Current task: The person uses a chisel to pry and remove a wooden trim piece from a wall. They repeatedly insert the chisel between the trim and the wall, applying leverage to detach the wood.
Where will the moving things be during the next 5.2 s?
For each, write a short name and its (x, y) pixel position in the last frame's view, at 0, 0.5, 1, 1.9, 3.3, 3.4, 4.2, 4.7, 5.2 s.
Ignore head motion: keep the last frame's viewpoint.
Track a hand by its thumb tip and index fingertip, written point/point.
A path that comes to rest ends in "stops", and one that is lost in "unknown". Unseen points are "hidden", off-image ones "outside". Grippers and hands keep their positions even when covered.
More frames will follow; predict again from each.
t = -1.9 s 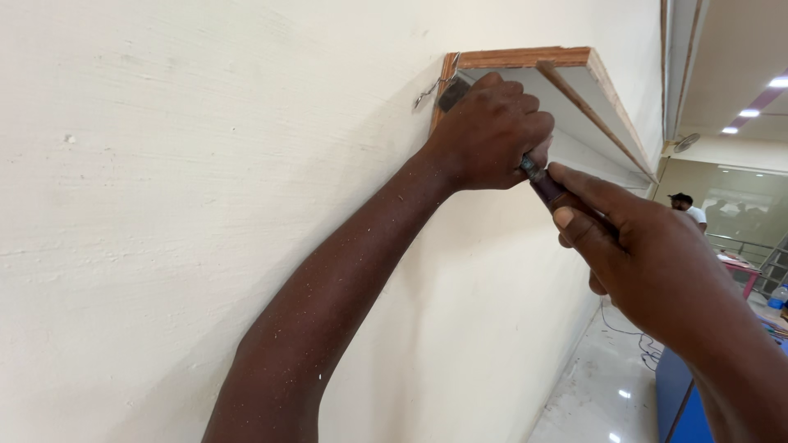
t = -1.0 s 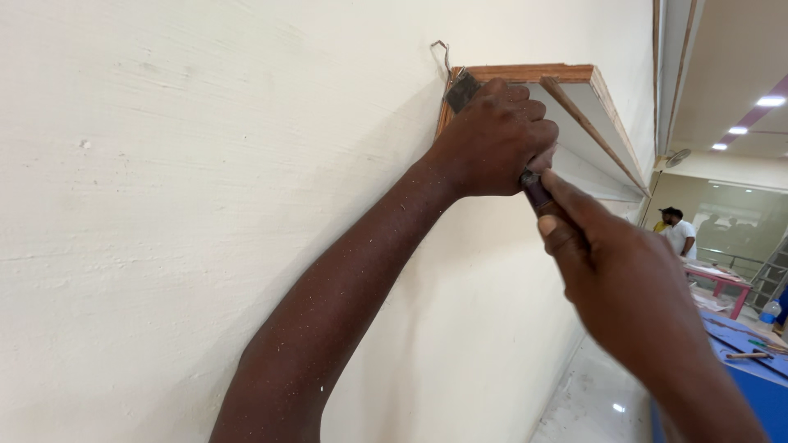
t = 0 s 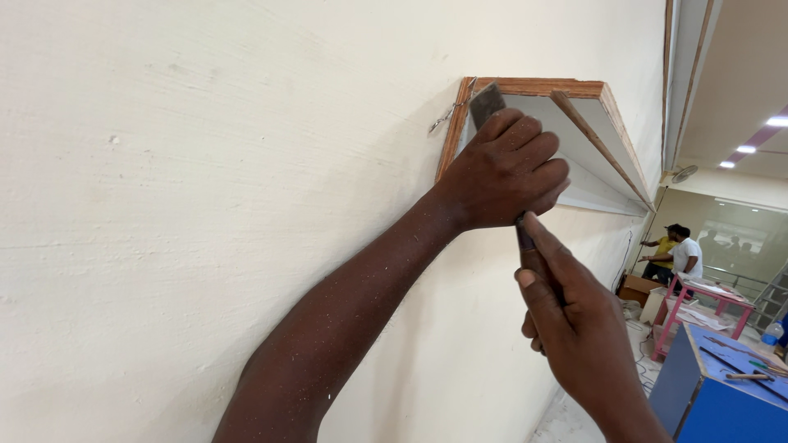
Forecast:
wide chisel with wooden handle: (520, 212) (532, 207) (534, 199) (534, 193) (592, 132) (627, 118) (596, 57) (633, 47) (609, 62)
left hand: (558, 182)/(543, 176) (570, 203)/(552, 180) (560, 184)/(550, 175) (565, 169)/(552, 158) (617, 152)/(614, 95) (653, 164)/(658, 93) (575, 77)/(581, 59) (615, 67)/(624, 47) (590, 88)/(583, 70)
right hand: (518, 272)/(532, 221) (534, 263)/(544, 210) (543, 251)/(547, 195) (546, 239)/(550, 188) (700, 189)/(693, 173) (728, 148)/(703, 125) (707, 80)/(695, 78) (721, 89)/(709, 85) (718, 96)/(706, 90)

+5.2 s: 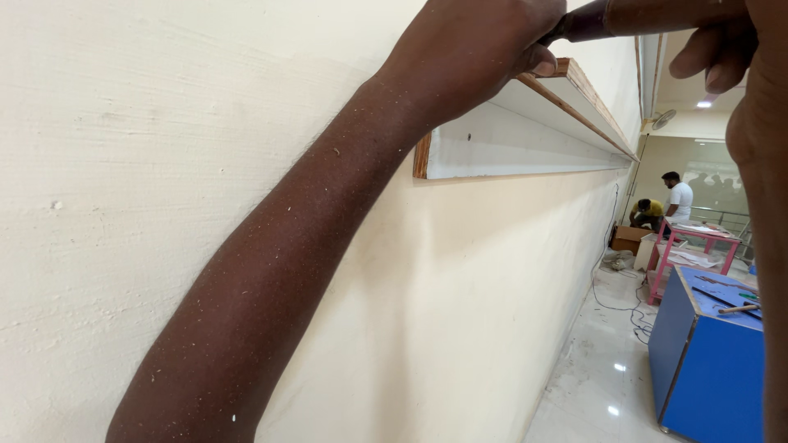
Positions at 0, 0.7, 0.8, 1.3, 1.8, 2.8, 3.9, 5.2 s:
wide chisel with wooden handle: (569, 27) (556, 34) (563, 38) (590, 28) (570, 32) (586, 30) (578, 49) (427, 287)
left hand: (553, 59)/(542, 40) (545, 62)/(547, 36) (545, 67)/(544, 39) (569, 53)/(567, 37) (566, 55)/(564, 30) (557, 59)/(564, 32) (551, 75)/(566, 38) (412, 366)/(416, 315)
right hand: (685, 50)/(673, 45) (677, 56)/(666, 50) (674, 56)/(663, 51) (673, 59)/(663, 53) (668, 63)/(662, 55) (670, 65)/(666, 57) (658, 81)/(655, 74) (417, 377)/(438, 326)

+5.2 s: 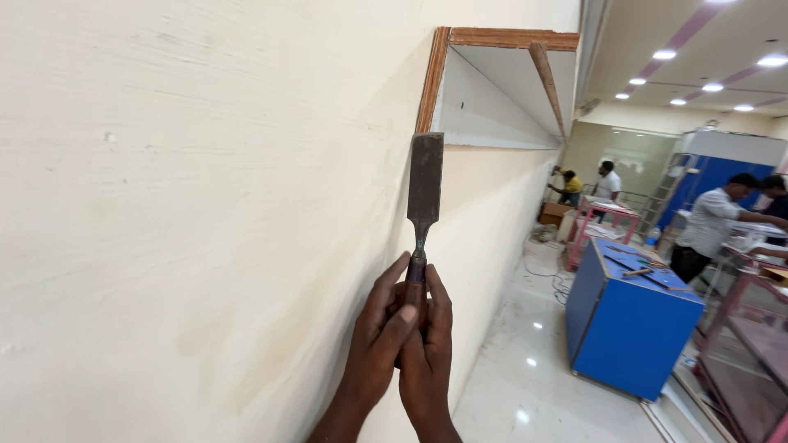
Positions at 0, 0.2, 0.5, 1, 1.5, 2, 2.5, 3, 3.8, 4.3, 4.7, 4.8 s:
wide chisel with wooden handle: (421, 234) (415, 230) (413, 225) (418, 222) (424, 210) (421, 210) (419, 207) (418, 211) (421, 211) (420, 215) (420, 213) (420, 205)
left hand: (409, 305)/(408, 261) (403, 311)/(406, 264) (395, 300)/(403, 259) (391, 288)/(408, 256) (404, 270)/(420, 239) (401, 271)/(416, 242) (397, 270)/(411, 240) (394, 271)/(411, 242) (390, 271)/(412, 242) (388, 269)/(413, 244) (387, 260)/(411, 233) (387, 262)/(411, 235)
right hand: (410, 317)/(428, 271) (401, 307)/(423, 269) (402, 300)/(423, 264) (413, 296)/(426, 260) (421, 282)/(435, 249) (420, 282)/(433, 247) (415, 281)/(428, 247) (414, 281)/(428, 248) (413, 280)/(429, 248) (413, 283)/(429, 249) (413, 276)/(430, 242) (413, 275)/(429, 241)

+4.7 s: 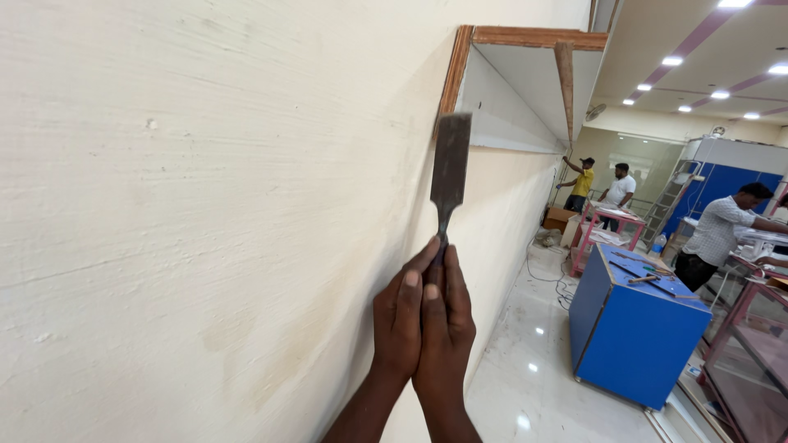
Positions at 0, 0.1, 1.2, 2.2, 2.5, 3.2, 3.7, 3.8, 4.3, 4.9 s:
wide chisel with wooden handle: (445, 217) (446, 207) (450, 203) (439, 190) (443, 186) (438, 166) (436, 173) stops
left hand: (411, 264)/(434, 237) (411, 266)/(434, 239) (416, 259)/(439, 232) (411, 219)/(445, 224) (417, 210)/(449, 214) (417, 208)/(446, 210) (417, 205)/(447, 206) stops
right hand: (436, 282)/(453, 246) (436, 281)/(451, 246) (444, 273)/(454, 240) (447, 244)/(448, 219) (450, 235)/(450, 211) (443, 237)/(442, 214) (442, 228)/(437, 209) (443, 236)/(440, 214) (442, 232)/(443, 208) (445, 239)/(447, 215)

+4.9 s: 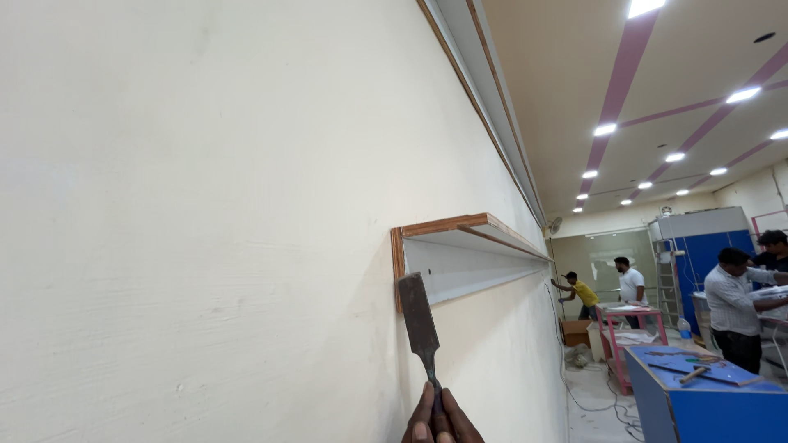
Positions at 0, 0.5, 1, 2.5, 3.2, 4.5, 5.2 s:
wide chisel with wooden handle: (427, 358) (427, 348) (422, 352) (423, 349) (420, 334) (409, 342) (399, 345)
left hand: (416, 397)/(441, 384) (415, 398)/(437, 384) (410, 399)/(431, 381) (443, 400)/(429, 395) (423, 393)/(416, 374) (429, 435)/(399, 391) (410, 429)/(394, 391)
right hand: (452, 418)/(448, 391) (455, 405)/(446, 385) (450, 414)/(443, 386) (420, 409)/(418, 388) (434, 404)/(433, 378) (429, 414)/(422, 380) (405, 424)/(408, 387)

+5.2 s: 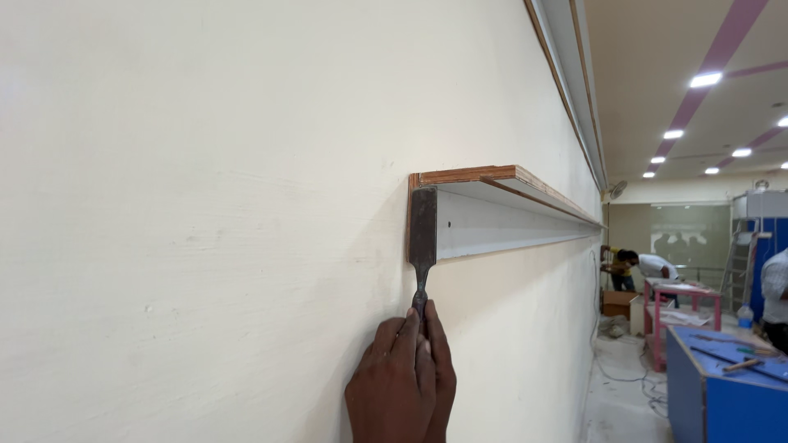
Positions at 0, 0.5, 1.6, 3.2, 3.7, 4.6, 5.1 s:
wide chisel with wooden handle: (421, 273) (420, 272) (497, 372) hidden hidden (600, 294) (663, 233)
left hand: (422, 352)/(410, 316) (424, 351)/(411, 310) (401, 188)/(404, 187) (408, 183)/(410, 184) (422, 175)/(416, 172) (571, 266)/(588, 279) (612, 215)/(639, 232)
right hand: (418, 349)/(426, 316) (417, 343)/(423, 309) (519, 433)/(526, 404) unknown

